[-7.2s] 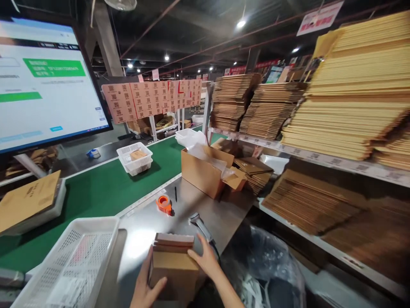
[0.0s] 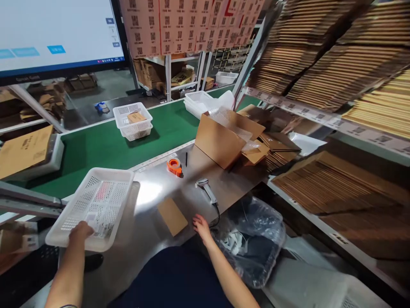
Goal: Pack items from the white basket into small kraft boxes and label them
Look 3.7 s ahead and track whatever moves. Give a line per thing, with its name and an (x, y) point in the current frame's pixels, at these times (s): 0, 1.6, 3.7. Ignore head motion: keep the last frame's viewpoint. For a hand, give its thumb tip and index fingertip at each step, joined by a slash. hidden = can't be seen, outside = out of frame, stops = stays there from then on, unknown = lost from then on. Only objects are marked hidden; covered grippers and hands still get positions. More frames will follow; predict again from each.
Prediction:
small kraft box: (172, 216) (172, 216) (162, 210)
white shipping label: (97, 226) (188, 248) hidden
right hand: (194, 222)/(193, 214) (180, 234)/(187, 238) (150, 219)/(154, 207)

